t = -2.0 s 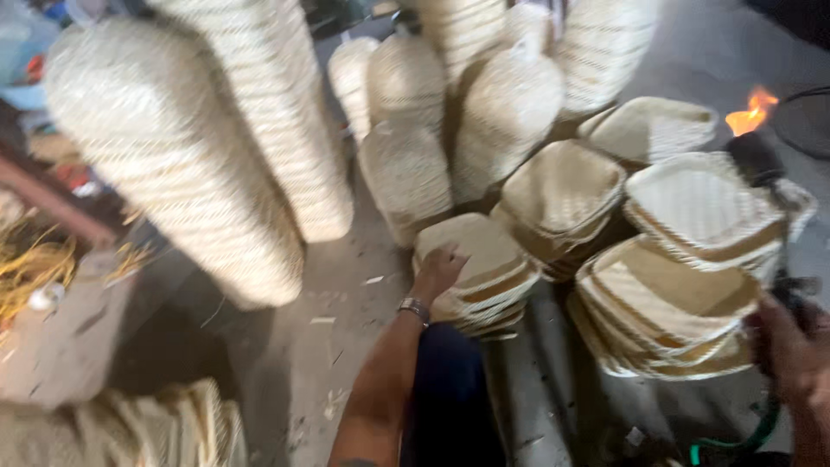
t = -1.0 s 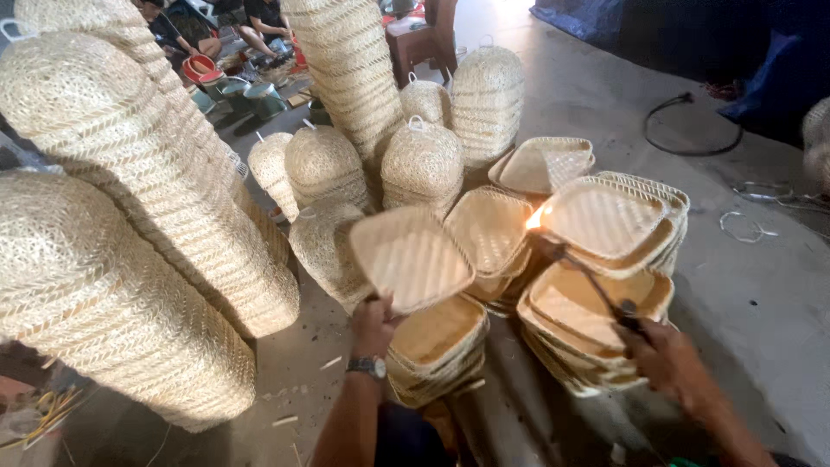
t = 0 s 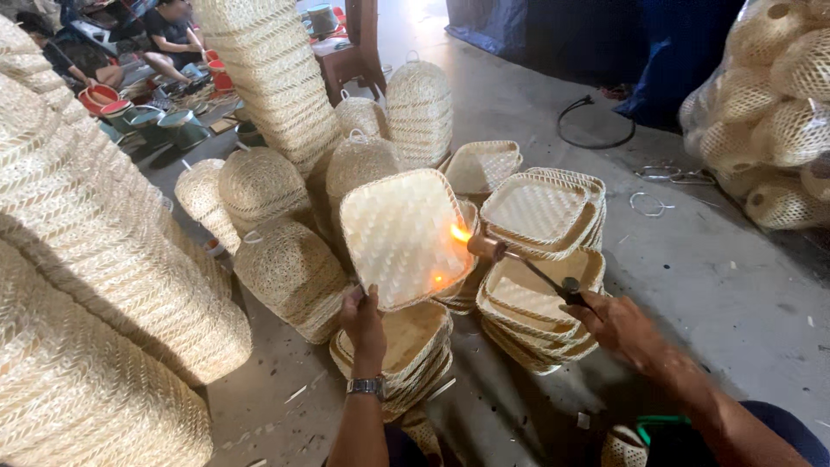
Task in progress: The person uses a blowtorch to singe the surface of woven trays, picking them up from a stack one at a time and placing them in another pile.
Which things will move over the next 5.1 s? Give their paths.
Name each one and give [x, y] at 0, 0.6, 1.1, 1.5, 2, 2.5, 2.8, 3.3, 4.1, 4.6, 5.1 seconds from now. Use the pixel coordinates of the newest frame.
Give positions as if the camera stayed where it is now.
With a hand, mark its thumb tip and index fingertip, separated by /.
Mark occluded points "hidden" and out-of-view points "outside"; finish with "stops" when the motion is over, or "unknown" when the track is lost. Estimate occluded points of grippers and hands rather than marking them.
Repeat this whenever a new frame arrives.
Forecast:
gas blowtorch: [537, 270] [546, 231] [487, 247] [545, 265] [530, 245] [540, 241] [562, 243] [573, 216] [563, 247] [492, 327] [504, 309]
square woven tray: [406, 239] [441, 256] [454, 261] [423, 243] [438, 252] [435, 253] [425, 241] [470, 259] [498, 328] [408, 250] [391, 248]
left hand: [371, 289]/[371, 287] [393, 292]/[391, 287] [402, 293]/[400, 287] [380, 284]/[376, 279] [390, 291]/[387, 285] [386, 294]/[387, 289] [390, 294]/[394, 293] [449, 341]/[448, 321] [420, 311]/[434, 310] [361, 292]/[368, 294] [348, 301]/[345, 291]
right hand: [571, 309]/[568, 305] [576, 270]/[575, 266] [523, 280]/[518, 272] [580, 307]/[577, 304] [556, 284]/[554, 277] [565, 283]/[568, 287] [566, 304]/[571, 319] [544, 277]/[550, 281] [581, 302]/[583, 308] [543, 359]/[536, 347] [546, 343]/[543, 338]

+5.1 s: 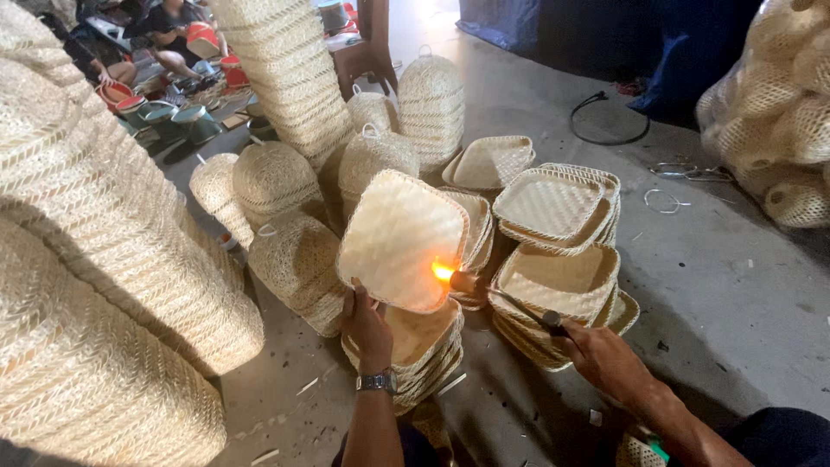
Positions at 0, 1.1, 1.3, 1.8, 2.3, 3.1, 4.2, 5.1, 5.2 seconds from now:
gas blowtorch: [516, 304] [523, 283] [525, 246] [563, 325] [552, 273] [554, 284] [553, 313] [545, 305] [551, 306]
square woven tray: [403, 241] [437, 262] [442, 278] [409, 281] [406, 287] [407, 294] [426, 283] [399, 268] [407, 267]
left hand: [360, 292]/[357, 283] [380, 281]/[391, 280] [386, 286]/[389, 282] [350, 285]/[346, 282] [342, 285]/[340, 281] [349, 286]/[350, 273] [398, 258]/[396, 243] [382, 289]/[386, 281] [381, 285]/[382, 274]
right hand: [559, 338]/[556, 333] [560, 311]/[555, 310] [557, 289]/[554, 285] [600, 358]/[605, 382] [597, 303]/[597, 330] [603, 319]/[596, 338] [608, 348]/[597, 350] [592, 343]/[581, 351] [594, 344]/[591, 357]

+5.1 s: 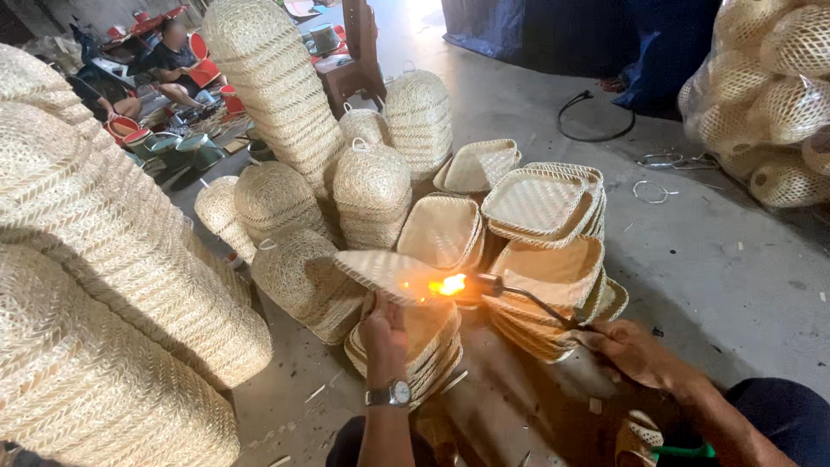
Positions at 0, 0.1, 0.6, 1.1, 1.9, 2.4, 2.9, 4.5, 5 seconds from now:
gas blowtorch: [537, 302] [542, 302] [520, 300] [516, 267] [566, 247] [563, 259] [556, 277] [536, 281] [532, 261]
square woven tray: [393, 276] [401, 275] [423, 270] [417, 303] [409, 299] [400, 276] [405, 273] [265, 427] outside
left hand: [378, 298]/[382, 290] [376, 294]/[377, 284] [383, 304]/[384, 285] [389, 311]/[397, 299] [338, 323]/[346, 313] [332, 312]/[340, 298] [341, 309]/[348, 294] outside outside
right hand: [584, 336]/[575, 344] [587, 336]/[586, 350] [578, 327]/[571, 334] [578, 285]/[567, 281] [617, 258]/[639, 286] [617, 273]/[624, 295] [606, 292]/[604, 306] [568, 320]/[571, 324] unknown

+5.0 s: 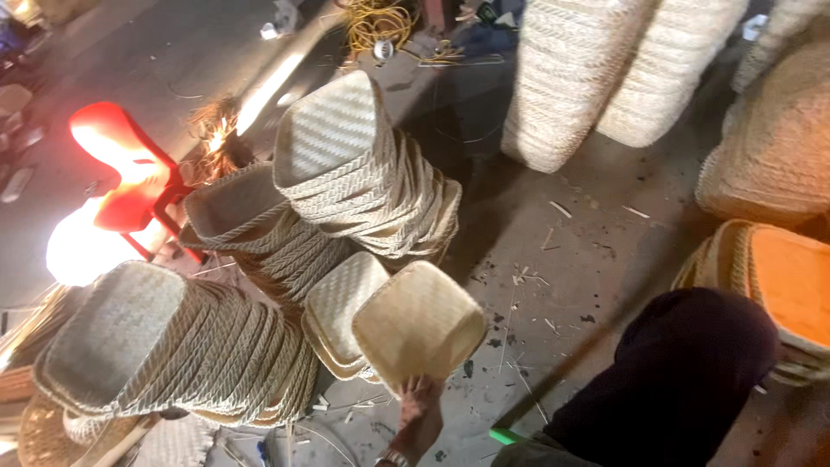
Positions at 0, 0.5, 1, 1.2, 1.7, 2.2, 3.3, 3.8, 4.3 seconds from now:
square woven tray: [418, 326] [334, 318] [359, 282] hidden hidden hidden hidden hidden hidden
square woven tray: [794, 283] [794, 283] [794, 283] [794, 283] [824, 260] [823, 268] outside outside outside
left hand: [435, 396]/[441, 380] [372, 363]/[361, 340] [424, 298]/[417, 279] [484, 271]/[483, 254] [704, 268]/[682, 269] [689, 247]/[685, 249] outside/[818, 192] outside/[828, 197] outside

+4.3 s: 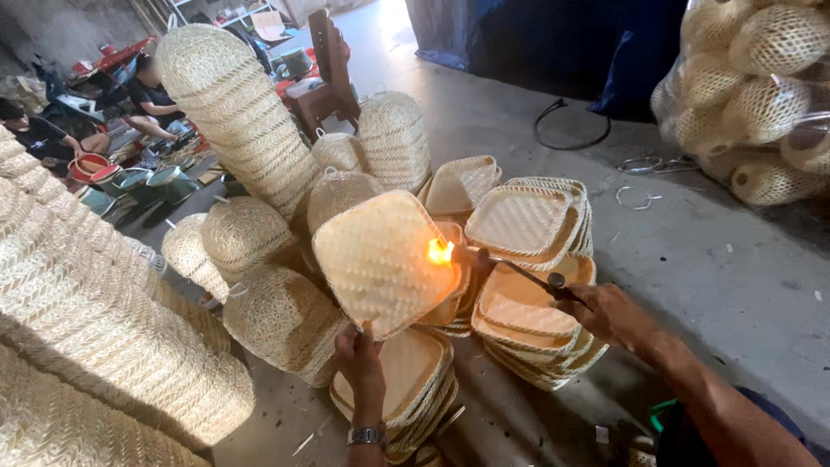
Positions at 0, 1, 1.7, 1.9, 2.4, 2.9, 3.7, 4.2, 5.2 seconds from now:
gas blowtorch: [524, 272] [531, 281] [465, 251] [480, 251] [514, 300] [476, 260] [507, 222] [538, 200] [505, 289]
square woven tray: [386, 262] [401, 266] [438, 269] [430, 270] [402, 261] [443, 301] [474, 324] [456, 274] [407, 262]
left hand: [367, 327]/[360, 323] [368, 320]/[367, 314] [398, 316]/[394, 309] [393, 318]/[386, 311] [375, 314]/[368, 306] [386, 320]/[385, 309] [417, 336]/[402, 308] [423, 332]/[435, 331] [395, 315]/[390, 310]
right hand: [561, 304]/[559, 291] [578, 309]/[569, 307] [503, 285]/[495, 279] [515, 286]/[512, 280] [567, 334]/[560, 336] [526, 293]/[514, 286] [533, 274]/[539, 261] [536, 261]/[549, 270] [548, 328]/[544, 317]

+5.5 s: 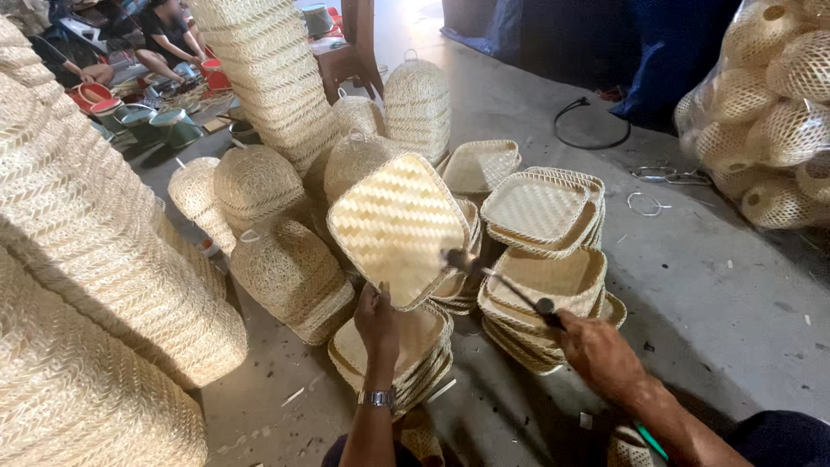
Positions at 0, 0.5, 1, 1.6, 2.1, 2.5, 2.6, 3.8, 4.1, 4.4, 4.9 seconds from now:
gas blowtorch: [512, 287] [528, 273] [541, 261] [547, 236] [544, 256] [494, 248] [495, 251] [563, 293] [569, 261] [559, 238] [559, 263]
square woven tray: [398, 230] [392, 235] [409, 246] [431, 262] [439, 264] [446, 265] [443, 261] [396, 247] [401, 254] [415, 277] [417, 293]
left hand: [384, 286]/[373, 282] [376, 286]/[381, 299] [378, 290]/[373, 288] [382, 291]/[380, 279] [386, 293]/[390, 282] [393, 292]/[395, 280] [390, 289]/[391, 277] [350, 291]/[358, 287] [351, 292]/[355, 288] [352, 292]/[354, 282] [353, 298]/[359, 279]
right hand: [556, 327]/[552, 324] [568, 315]/[567, 308] [579, 300]/[578, 294] [579, 269]/[578, 255] [579, 292]/[577, 283] [531, 290]/[528, 278] [537, 296]/[535, 290] [618, 323]/[612, 336] [622, 294]/[635, 330] [605, 263]/[621, 295] [597, 283]/[617, 313]

